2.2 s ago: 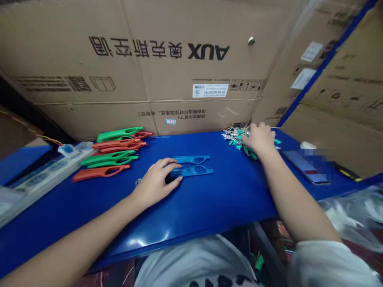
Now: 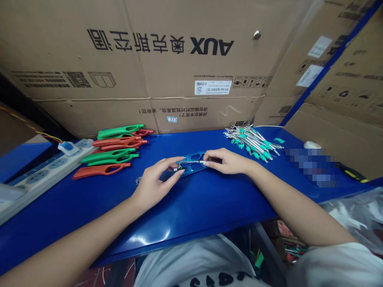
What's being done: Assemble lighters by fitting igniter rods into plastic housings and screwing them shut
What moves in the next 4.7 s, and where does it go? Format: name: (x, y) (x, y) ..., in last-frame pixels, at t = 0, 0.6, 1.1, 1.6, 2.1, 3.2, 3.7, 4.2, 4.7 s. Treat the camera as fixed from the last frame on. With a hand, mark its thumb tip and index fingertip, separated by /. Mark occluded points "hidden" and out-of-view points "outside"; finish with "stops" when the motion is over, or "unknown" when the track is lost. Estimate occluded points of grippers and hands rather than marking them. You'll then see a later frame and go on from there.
blue lighter housing half: (188, 170) (188, 171) (188, 170) (188, 177) (189, 179) (189, 180) (186, 182) stops
metal igniter rod with green tip: (205, 162) (208, 167) (207, 166) (207, 173) (210, 177) (209, 178) (205, 178) (199, 179) (196, 181)
left hand: (182, 171)/(184, 159) (182, 171)/(184, 170) (181, 171)/(186, 170) (180, 174)/(186, 173) (182, 178)/(186, 175) (180, 180)/(183, 180) stops
right hand: (205, 165)/(206, 166) (209, 171)/(210, 168) (207, 169)/(205, 165) (210, 175)/(211, 175) (213, 180)/(216, 177) (209, 184)/(216, 178) (201, 183)/(210, 176) (198, 180)/(196, 177) (195, 184)/(194, 182)

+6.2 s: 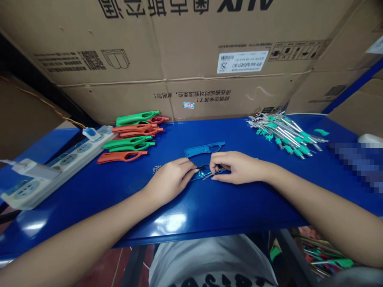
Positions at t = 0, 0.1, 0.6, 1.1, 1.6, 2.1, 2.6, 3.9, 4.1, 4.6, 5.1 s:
metal igniter rod with green tip: (217, 171) (217, 171) (218, 171) (218, 170) (222, 169) (223, 168) (224, 168) (225, 169) stops
left hand: (196, 170)/(197, 173) (196, 171)/(197, 173) (196, 175)/(193, 175) (197, 180)/(202, 166) (202, 181)/(206, 166) (204, 181)/(207, 167) (203, 182)/(208, 171) (199, 182)/(209, 177) stops
right hand: (215, 178)/(215, 175) (215, 178)/(215, 176) (215, 177)/(215, 175) (214, 177)/(222, 177) (211, 167)/(215, 169) (211, 167)/(216, 170) (209, 168)/(217, 170) (223, 175)/(220, 173) (223, 175)/(222, 173) (224, 174)/(222, 175) (222, 177)/(218, 176)

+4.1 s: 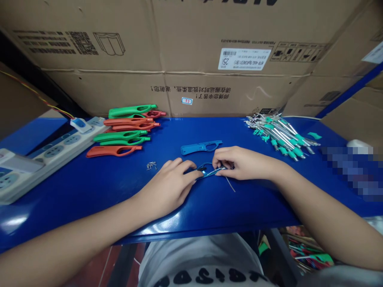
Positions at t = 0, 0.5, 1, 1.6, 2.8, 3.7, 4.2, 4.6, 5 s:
right hand: (219, 174)/(218, 172) (220, 173)/(218, 174) (218, 176)/(214, 175) stops

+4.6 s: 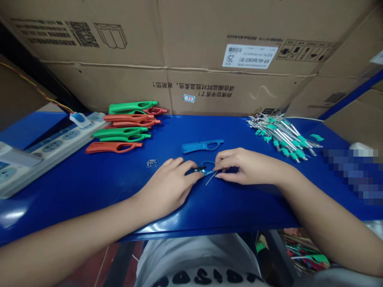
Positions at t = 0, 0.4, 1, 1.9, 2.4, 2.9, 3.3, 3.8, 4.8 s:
blue lighter housing half: (204, 170) (205, 169) (205, 168) (205, 167) (204, 168) (202, 174) (198, 176) stops
metal igniter rod with green tip: (222, 170) (224, 168) (234, 167) (234, 167) (234, 167) (234, 167) (234, 167) hidden hidden
small green plastic trigger: hidden hidden hidden hidden (247, 145) (224, 153) (209, 169) stops
left hand: (194, 180)/(204, 175) (195, 182)/(205, 174) (194, 174)/(207, 169) (194, 174)/(207, 167) (195, 174)/(206, 166) (201, 180)/(204, 171) (200, 182)/(201, 173) stops
right hand: (219, 176)/(213, 177) (219, 176)/(214, 176) (289, 126)/(283, 129) (273, 141)/(268, 136) (254, 149)/(253, 148) (230, 157)/(232, 157) (218, 170)/(215, 174) (215, 172)/(215, 174) (216, 172)/(217, 178)

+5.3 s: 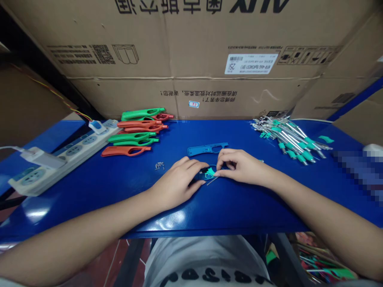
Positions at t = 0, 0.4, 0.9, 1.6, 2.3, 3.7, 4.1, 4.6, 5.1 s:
blue lighter housing half: (202, 176) (205, 175) (204, 175) (204, 172) (206, 171) (210, 171) stops
small green plastic trigger: hidden hidden hidden hidden hidden hidden hidden (255, 131) (239, 145)
left hand: (203, 182)/(210, 170) (207, 179)/(208, 176) (207, 178)/(207, 180) (204, 175)/(206, 177) (204, 175)/(207, 176) (199, 178)/(212, 167) (206, 179)/(199, 182) (203, 176)/(203, 178) (203, 177)/(202, 180)
right hand: (214, 175)/(218, 172) (214, 179)/(211, 175) (214, 180)/(209, 176) (214, 179)/(212, 171) (211, 176)/(214, 174) (258, 133)/(255, 132) (271, 138)/(267, 134) (259, 132)/(262, 132) (250, 136)/(251, 136)

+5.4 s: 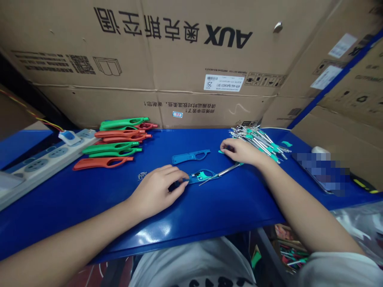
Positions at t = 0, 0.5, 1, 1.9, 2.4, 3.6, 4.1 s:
small green plastic trigger: (221, 151) (234, 148) stops
small white plastic part: hidden hidden (253, 138) (185, 168) (181, 169) (185, 173) (185, 174)
left hand: (186, 182)/(189, 182) (186, 183)/(189, 183) (186, 182)/(188, 183) (188, 171)/(191, 166) (187, 169)/(190, 171) (189, 171)/(190, 181) (189, 173)/(192, 179)
right hand: (224, 151)/(222, 152) (245, 145)/(243, 145) (252, 143)/(250, 141) (191, 173)/(192, 171) (205, 187)/(202, 184) (219, 181)/(214, 177) (219, 177)/(223, 177)

